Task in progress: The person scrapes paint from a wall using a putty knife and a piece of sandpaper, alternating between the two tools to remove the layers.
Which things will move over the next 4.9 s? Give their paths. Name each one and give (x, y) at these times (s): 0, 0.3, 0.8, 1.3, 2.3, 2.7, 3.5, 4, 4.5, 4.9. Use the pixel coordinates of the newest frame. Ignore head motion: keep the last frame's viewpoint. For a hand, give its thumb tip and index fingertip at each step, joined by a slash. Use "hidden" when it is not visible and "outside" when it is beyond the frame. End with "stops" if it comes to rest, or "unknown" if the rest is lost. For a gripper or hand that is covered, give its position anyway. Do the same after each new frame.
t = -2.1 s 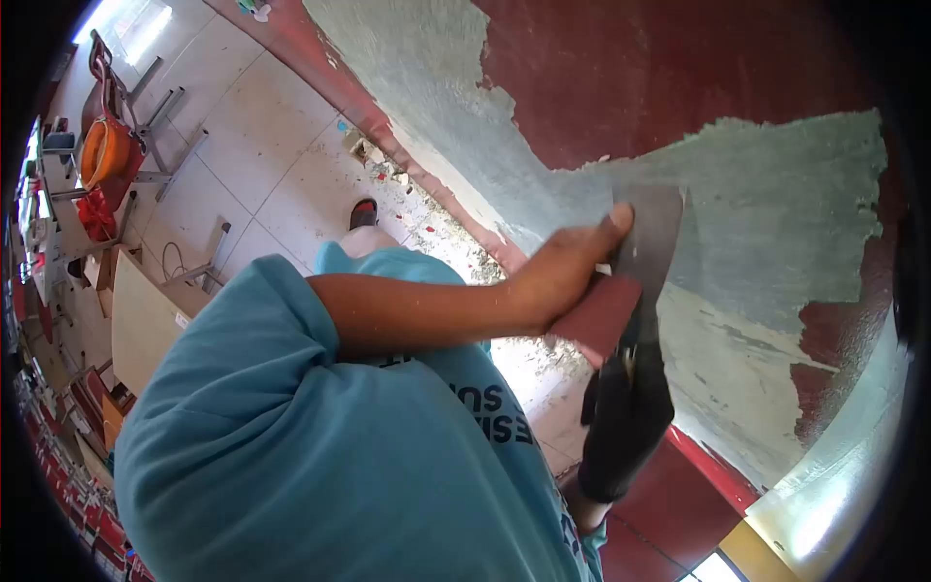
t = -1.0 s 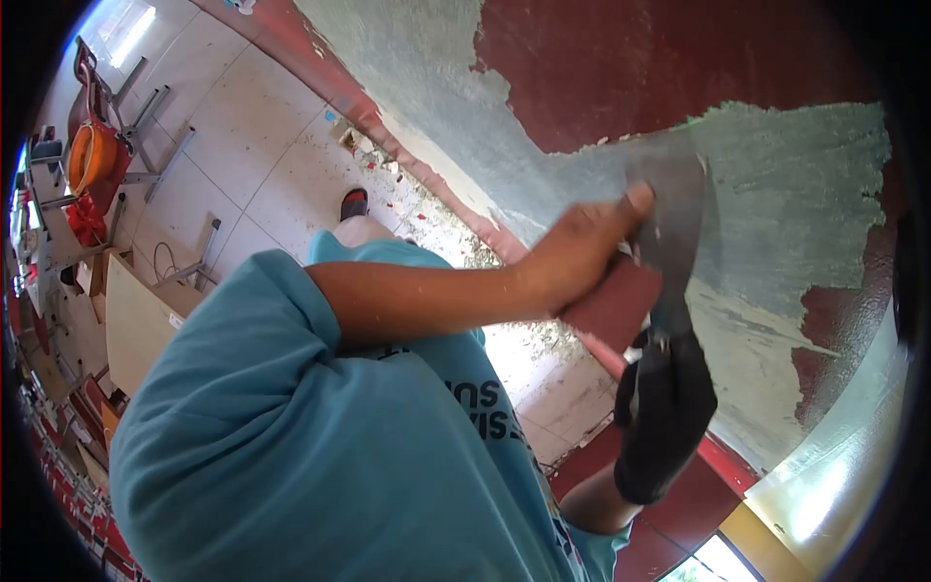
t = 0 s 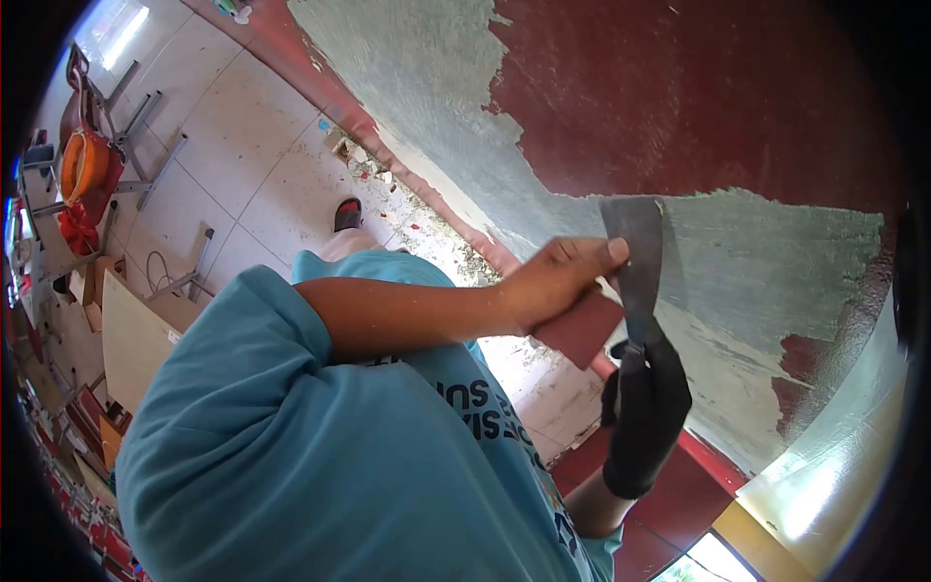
metal putty knife: (639, 279) (629, 277) (603, 271) (595, 280) (579, 268) (556, 253) (540, 243) (530, 242) (538, 241) (545, 238)
reddish-brown sandpaper: (580, 326) (570, 320) (554, 309) (549, 316) (537, 301) (513, 277) (495, 267) (484, 264) (493, 263) (498, 261)
left hand: (623, 241)/(629, 280) (618, 235)/(627, 275) (590, 231)/(601, 267) (585, 247)/(585, 277) (569, 239)/(572, 269) (549, 221)/(544, 245) (534, 217)/(529, 230) (527, 216)/(521, 226) (530, 215)/(527, 230) (541, 210)/(535, 229)
right hand: (635, 357)/(628, 335) (626, 348)/(624, 326) (600, 334)/(598, 314) (587, 339)/(588, 321) (570, 328)/(566, 318) (552, 303)/(541, 300) (532, 279)/(518, 285) (524, 270)/(512, 279) (530, 271)/(518, 281) (538, 269)/(526, 281)

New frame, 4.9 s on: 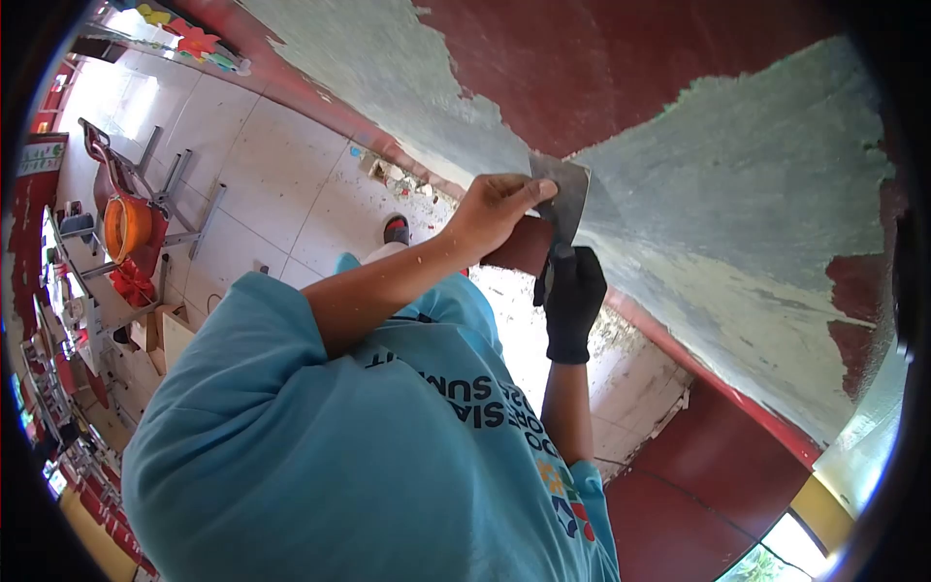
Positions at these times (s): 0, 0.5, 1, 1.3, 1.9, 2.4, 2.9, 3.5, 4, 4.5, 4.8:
metal putty knife: (564, 215) (576, 226) (581, 220) (580, 219) (581, 223) (589, 223) (600, 226) (591, 222) (601, 232) (585, 217) (552, 212)
reddish-brown sandpaper: (521, 246) (533, 252) (538, 252) (540, 248) (545, 266) (550, 260) (552, 263) (551, 255) (557, 268) (547, 258) (517, 248)
left hand: (552, 186)/(553, 208) (562, 196)/(566, 211) (558, 191)/(565, 208) (559, 194)/(568, 212) (569, 211)/(576, 220) (580, 202)/(574, 223) (591, 202)/(590, 222) (583, 201)/(588, 213) (595, 205)/(595, 217) (573, 186)/(579, 204) (544, 183)/(553, 197)
right hand: (564, 248)/(555, 262) (552, 270)/(552, 260) (564, 259)/(570, 251) (562, 264)/(566, 256) (564, 266)/(568, 252) (578, 262)/(579, 254) (591, 267)/(598, 258) (576, 263)/(583, 262) (581, 272)/(593, 262) (580, 299)/(593, 265) (547, 267)/(554, 245)

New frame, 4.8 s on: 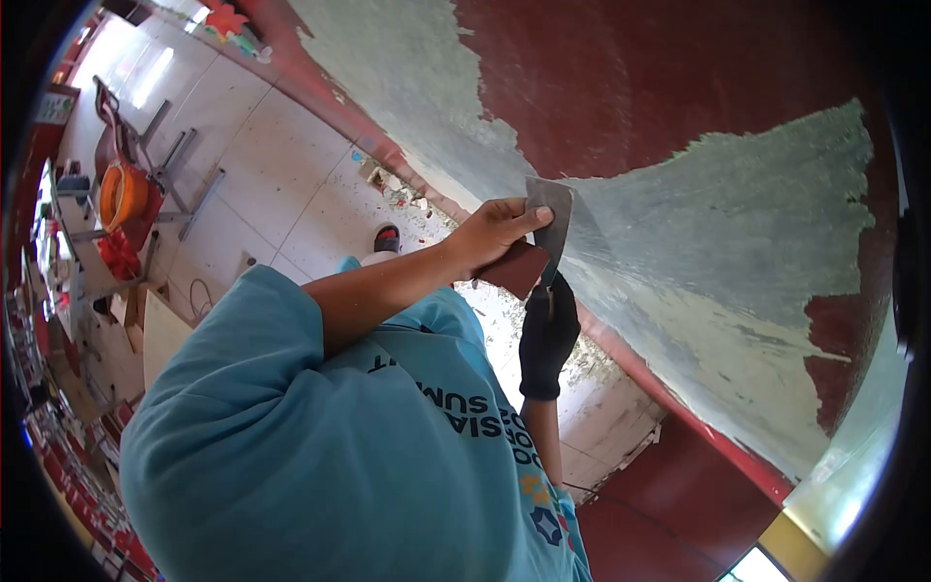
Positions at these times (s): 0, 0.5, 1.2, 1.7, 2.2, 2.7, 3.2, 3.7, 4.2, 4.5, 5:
metal putty knife: (551, 239) (528, 225) (506, 205) (483, 199) (493, 190) (476, 185) (465, 222) (520, 230) (539, 218) stops
reddish-brown sandpaper: (515, 269) (492, 251) (471, 225) (444, 220) (444, 205) (432, 209) (420, 205) (496, 238) (507, 254) (499, 257) (496, 257)
left hand: (549, 210)/(555, 225) (533, 207)/(525, 213) (510, 194)/(490, 193) (484, 188)/(466, 187) (491, 179)/(460, 175) (473, 175)/(453, 174) (425, 158)/(436, 196) (528, 187)/(513, 212) (539, 198)/(537, 209) stops
right hand: (541, 290)/(549, 270) (485, 257)/(496, 244) (449, 225)/(452, 216) (428, 215)/(440, 204) (435, 196)/(431, 191) (426, 203)/(420, 198) (452, 272)/(450, 270) (483, 281)/(488, 267) (499, 262)/(497, 253) (491, 260)/(490, 254) (500, 243)/(493, 240)

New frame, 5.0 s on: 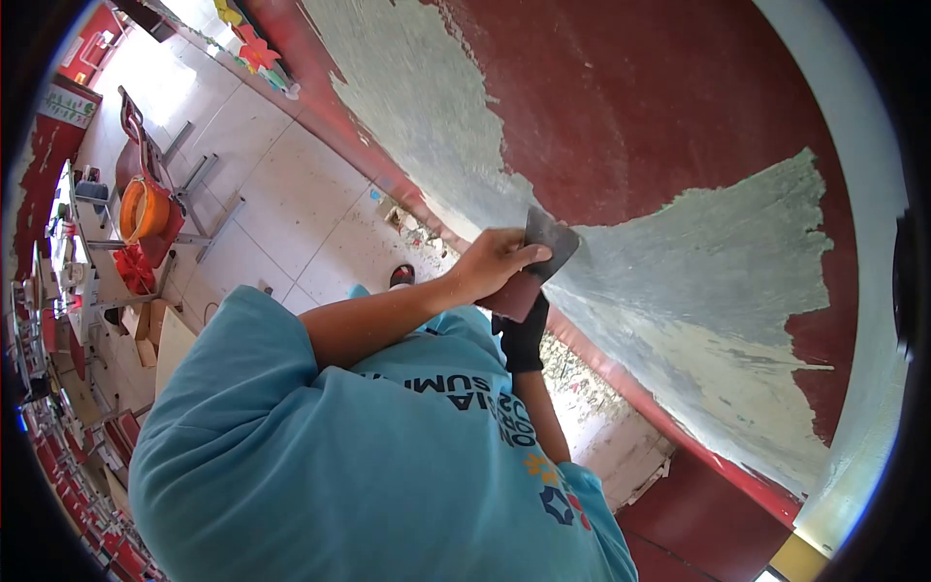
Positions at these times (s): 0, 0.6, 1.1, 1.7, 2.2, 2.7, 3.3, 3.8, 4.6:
metal putty knife: (547, 260) (547, 260) (554, 264) (563, 268) (558, 277) (556, 277) (571, 279) (568, 293) (530, 246)
reddish-brown sandpaper: (512, 295) (508, 294) (518, 295) (524, 297) (521, 301) (520, 304) (533, 307) (529, 318) (489, 277)
left hand: (547, 248)/(544, 253) (547, 252)/(534, 261) (544, 258)/(533, 262) (560, 254)/(561, 263) (559, 259)/(559, 269) (556, 256)/(557, 257) (568, 263)/(575, 264) (570, 278)/(572, 281) (529, 243)/(510, 248)
right hand: (514, 283)/(508, 280) (501, 292)/(508, 283) (508, 290)/(511, 283) (522, 295)/(523, 292) (528, 304)/(530, 296) (525, 314)/(535, 303) (544, 312)/(548, 303) (541, 327)/(540, 322) (472, 276)/(475, 274)

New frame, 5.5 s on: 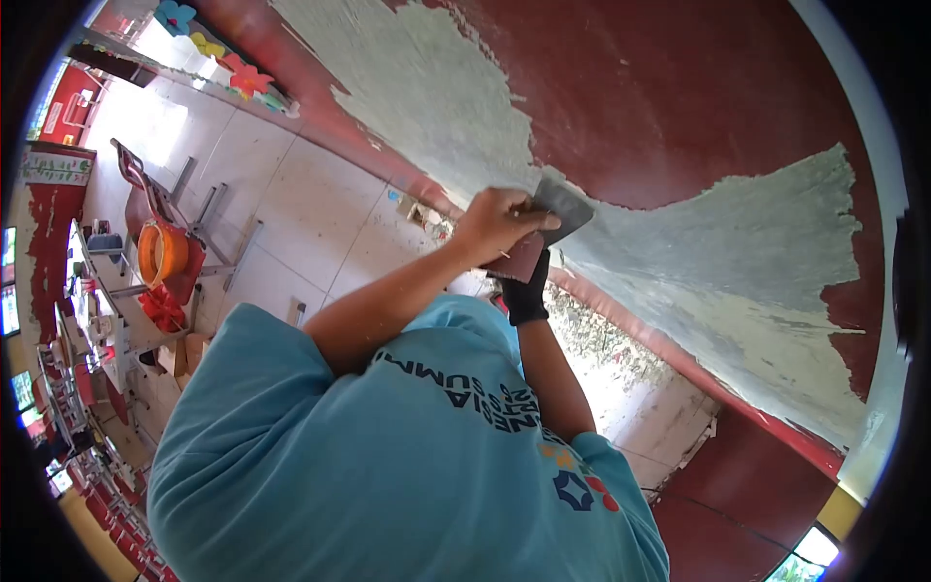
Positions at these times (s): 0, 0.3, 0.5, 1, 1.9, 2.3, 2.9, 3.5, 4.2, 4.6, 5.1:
metal putty knife: (554, 224) (549, 219) (534, 221) (517, 203) (511, 200) (519, 203) (515, 212) (567, 243) (599, 242) (596, 246) (624, 251)
reddish-brown sandpaper: (516, 256) (509, 250) (495, 250) (475, 229) (470, 228) (477, 228) (478, 236) (525, 268) (560, 277) (554, 276) (579, 279)
left hand: (553, 224)/(522, 228) (550, 218)/(520, 224) (530, 219)/(504, 224) (517, 198)/(478, 200) (512, 197)/(475, 195) (527, 188)/(485, 187) (515, 204)/(496, 211) (565, 230)/(544, 244) (585, 223)/(573, 235) (583, 229)/(577, 242) (614, 231)/(603, 250)
right hand: (495, 247)/(506, 233) (491, 238)/(502, 227) (478, 249)/(484, 241) (456, 221)/(461, 210) (455, 216)/(457, 212) (463, 200)/(472, 196) (472, 246)/(479, 240) (518, 273)/(532, 262) (551, 280)/(558, 271) (563, 275)/(566, 268) (589, 277)/(592, 261)

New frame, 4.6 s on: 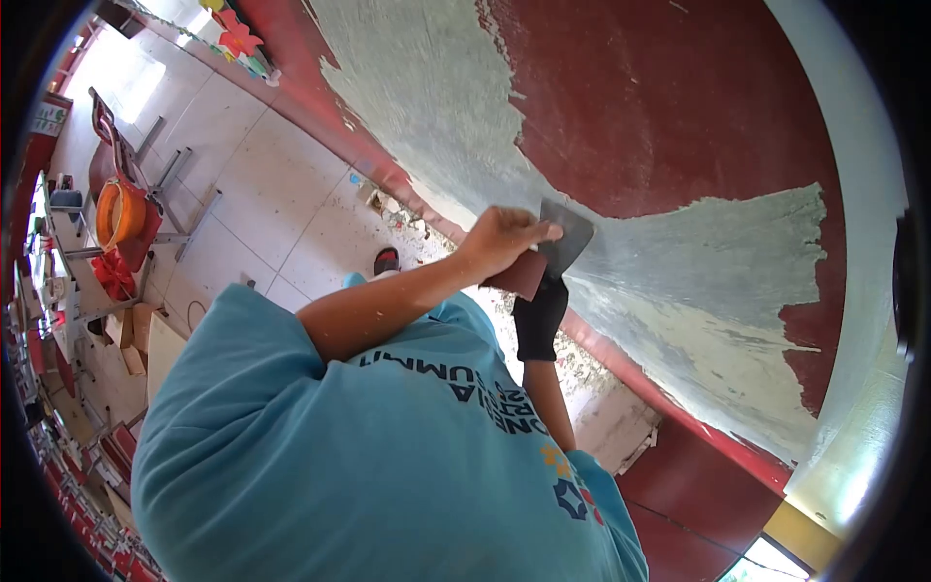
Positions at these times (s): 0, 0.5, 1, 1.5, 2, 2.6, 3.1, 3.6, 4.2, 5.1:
metal putty knife: (561, 249) (590, 256) (585, 260) (586, 266) (551, 262) (534, 219) (506, 260) (514, 279) (575, 327) (558, 310)
reddish-brown sandpaper: (518, 274) (544, 278) (545, 297) (544, 303) (514, 290) (498, 253) (408, 254) (367, 224) (449, 271) (430, 299)
left hand: (551, 231)/(543, 243) (585, 236)/(570, 253) (582, 242)/(576, 265) (582, 243)/(576, 258) (547, 244)/(531, 260) (521, 195)/(524, 213) (436, 212)/(424, 223) (385, 231)/(366, 222) (493, 252)/(483, 241) (467, 268)/(457, 251)
right hand: (525, 273)/(528, 267) (553, 277)/(557, 263) (552, 307)/(557, 296) (572, 303)/(570, 298) (536, 292)/(536, 287) (524, 257)/(523, 246) (501, 295)/(503, 295) (518, 323)/(518, 317) (577, 332)/(604, 312) (548, 321)/(568, 305)

